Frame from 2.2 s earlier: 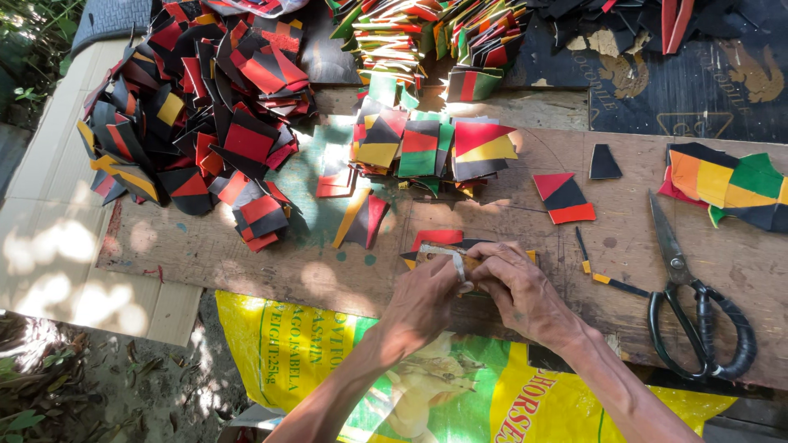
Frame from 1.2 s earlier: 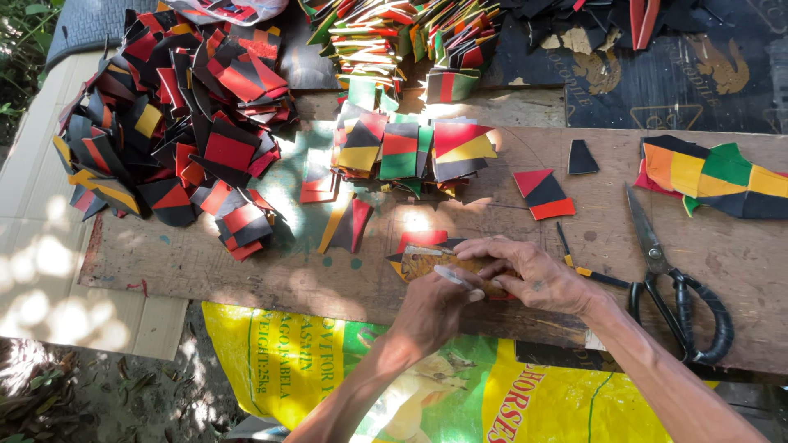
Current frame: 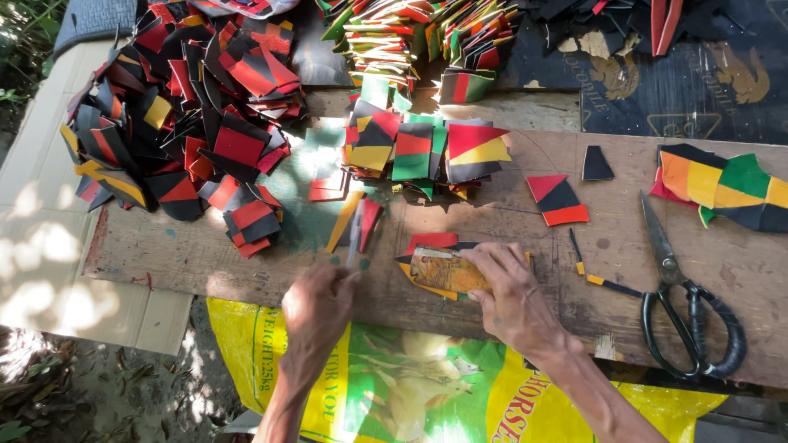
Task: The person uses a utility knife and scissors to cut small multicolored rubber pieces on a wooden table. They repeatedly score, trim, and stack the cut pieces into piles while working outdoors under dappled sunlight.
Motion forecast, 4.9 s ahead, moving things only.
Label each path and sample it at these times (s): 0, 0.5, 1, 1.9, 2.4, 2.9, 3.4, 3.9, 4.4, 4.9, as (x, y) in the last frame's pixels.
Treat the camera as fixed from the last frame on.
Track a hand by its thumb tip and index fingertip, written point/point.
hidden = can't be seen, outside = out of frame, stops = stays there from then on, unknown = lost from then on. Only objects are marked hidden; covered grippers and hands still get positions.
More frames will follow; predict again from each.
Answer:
worn brown rectangular template: (458, 272) (610, 291) (598, 271) (624, 305) stops
tapered multicolored patchwork strip: (465, 265) (465, 265) (465, 265) (473, 265) (474, 268) (473, 269) (476, 271) (476, 277) (743, 203) (764, 193)
left hand: (357, 277)/(351, 274) (349, 271)/(338, 272) (391, 255)/(382, 246) (455, 263)/(447, 234) (455, 264)/(443, 229) (453, 261)/(455, 241) (464, 250)/(457, 245) (458, 252)/(454, 246) (678, 181)/(673, 175) (759, 167)/(746, 157)
right hand: (475, 297)/(465, 254) (615, 293)/(623, 258) (556, 287)/(558, 269) (493, 275)/(498, 239) (491, 271)/(505, 248) (495, 270)/(502, 245) (537, 264)/(541, 244) (514, 296)/(529, 264) outside outside

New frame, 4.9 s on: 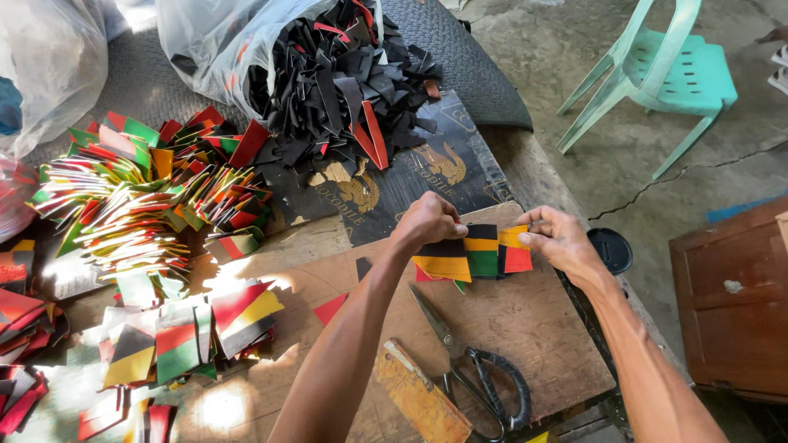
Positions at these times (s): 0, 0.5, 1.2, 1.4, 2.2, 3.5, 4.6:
white ballpoint pen: (139, 425) (139, 425) (139, 425) (139, 425) (139, 425) outside (168, 434)
tapered multicolored patchwork strip: (473, 251) (475, 250) (475, 252) (472, 252) (464, 255) (442, 266) (442, 266)
red, yellow and black rubber piece: (246, 317) (246, 317) (246, 317) (246, 317) (246, 317) (237, 313) outside
left hand: (466, 231)/(459, 224) (464, 231)/(460, 227) (464, 239)/(458, 226) (464, 230)/(449, 202) (435, 294)/(442, 248) outside outside
right hand: (522, 240)/(520, 226) (516, 243)/(516, 223) (513, 249)/(491, 239) (507, 259)/(486, 246) (493, 283)/(482, 241) (282, 301)/(294, 273) outside

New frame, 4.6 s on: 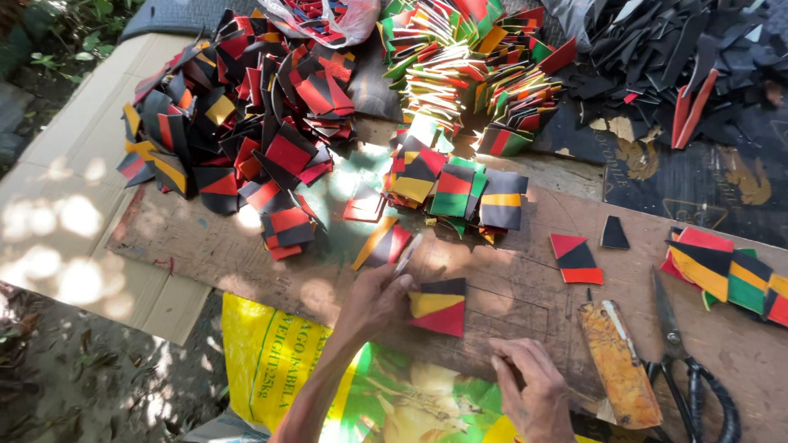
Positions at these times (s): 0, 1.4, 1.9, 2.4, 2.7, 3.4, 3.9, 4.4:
white ballpoint pen: (404, 260) (411, 286) (467, 277) (479, 168) (460, 183) (449, 298) (397, 287) hidden
red, yellow and black rubber piece: (438, 306) (443, 316) (536, 294) (518, 202) (519, 199) stops
green, red and black rubber piece: (452, 191) (452, 191) (452, 191) (461, 195) (460, 201) (501, 316) stops
left hand: (410, 282)/(412, 286) (425, 311)/(416, 300) (486, 307)/(479, 294) (461, 209)/(465, 166) (463, 193)/(457, 172) (446, 320)/(442, 284) (400, 310)/(395, 291) (422, 199)/(398, 172)
right hand: (495, 363)/(493, 346) (516, 344)/(513, 330) (528, 303)/(537, 280) (516, 197)/(518, 178) (525, 195)/(539, 164) (541, 368)/(562, 323) (498, 355)/(524, 292) (498, 355)/(527, 285)

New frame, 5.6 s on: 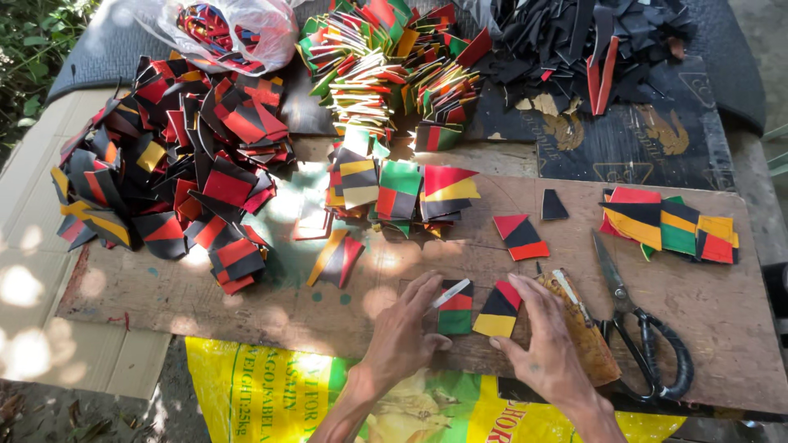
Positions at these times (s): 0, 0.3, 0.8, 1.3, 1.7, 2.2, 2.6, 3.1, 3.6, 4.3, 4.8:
white ballpoint pen: (449, 294) (447, 293) (453, 301) (447, 306) (364, 309) (359, 268) (343, 280) (366, 282) (372, 285) (362, 292) (361, 293)
red, yellow and black rubber piece: (448, 191) (448, 191) (448, 191) (448, 191) (448, 192) (439, 275) (385, 287) (398, 299) (401, 299) (402, 302) (396, 304)
green, red and black rubber piece: (456, 306) (451, 305) (448, 306) (451, 308) (451, 308) (451, 308) (451, 308) (449, 303) (447, 304) (443, 306) (438, 317)
black rubber piece with red corner and yellow end: (499, 309) (488, 307) (483, 306) (487, 308) (487, 308) (487, 308) (487, 308) (485, 307) (484, 304) (480, 305) (478, 296)
left hand: (444, 343)/(437, 275) (441, 338)/(441, 274) (445, 338)/(443, 284) (438, 335)/(432, 290) (399, 333)/(391, 308) (386, 284)/(394, 274) (368, 297)/(373, 290) (377, 304)/(383, 293) (388, 307)/(389, 293) (382, 310)/(380, 298) (374, 313)/(370, 300)
right hand: (496, 342)/(513, 278) (489, 344)/(501, 268) (483, 342)/(497, 269) (496, 320)/(512, 266) (484, 198)/(492, 184) (436, 248)/(423, 211) (476, 279)/(474, 260) (465, 338)/(465, 289) (471, 336)/(475, 298) (463, 339)/(467, 297) (505, 330)/(524, 278)

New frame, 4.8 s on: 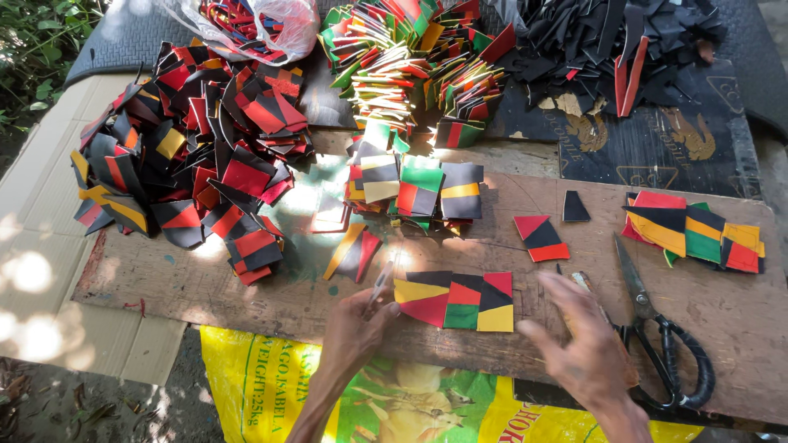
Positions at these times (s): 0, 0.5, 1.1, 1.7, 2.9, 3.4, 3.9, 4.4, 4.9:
white ballpoint pen: (379, 285) (349, 283) (393, 248) (395, 259) (392, 256) (390, 256) (386, 258) (400, 275) (397, 271)
worn brown rectangular template: (600, 322) (597, 336) (478, 303) (461, 298) (462, 295) (463, 296) (459, 297) (450, 294) (452, 294)
left hand: (392, 306)/(387, 293) (377, 304)/(366, 287) (429, 292)/(426, 278) (417, 291)/(414, 287) (409, 296)/(395, 275) (408, 296)/(394, 278) (396, 290)/(390, 279) (398, 300)/(398, 297) (396, 297)/(396, 294)
right hand: (523, 330)/(545, 279) (585, 380)/(632, 341) (517, 302)/(522, 280) (521, 314)/(513, 299) (520, 310)/(516, 291) (517, 312)/(511, 295) (520, 322)/(483, 301) (487, 321)/(452, 290) (470, 316)/(453, 294)

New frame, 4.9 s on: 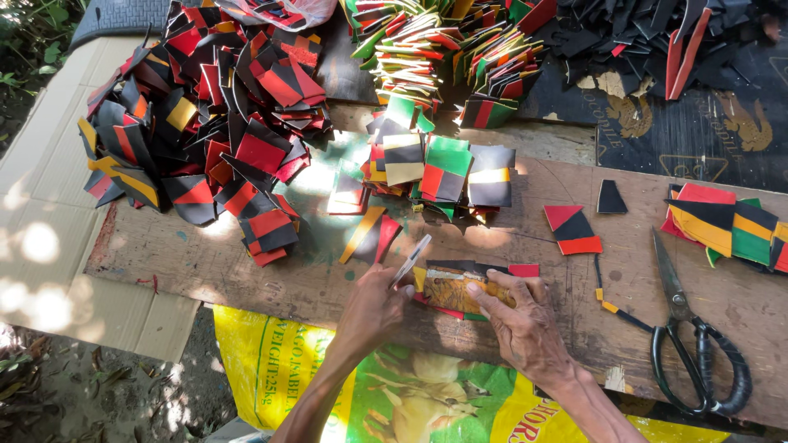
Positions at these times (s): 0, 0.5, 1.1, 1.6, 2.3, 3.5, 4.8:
white ballpoint pen: (411, 261) (408, 251) (381, 252) (386, 253) (388, 252) (315, 277) (326, 265)
worn brown rectangular template: (473, 293) (472, 290) (473, 292) (473, 292) (473, 294) (452, 284) hidden
left hand: (409, 288)/(409, 284) (416, 281)/(415, 271) (403, 280)/(400, 272) (406, 279)/(405, 271) (404, 281)/(396, 272) (337, 273)/(321, 266) (304, 202)/(298, 193)
right hand: (486, 311)/(470, 287) (486, 313)/(472, 290) (486, 313)/(470, 288) (487, 312)/(472, 285) (487, 315)/(473, 290) (583, 256)/(593, 243) (459, 261)/(453, 254)

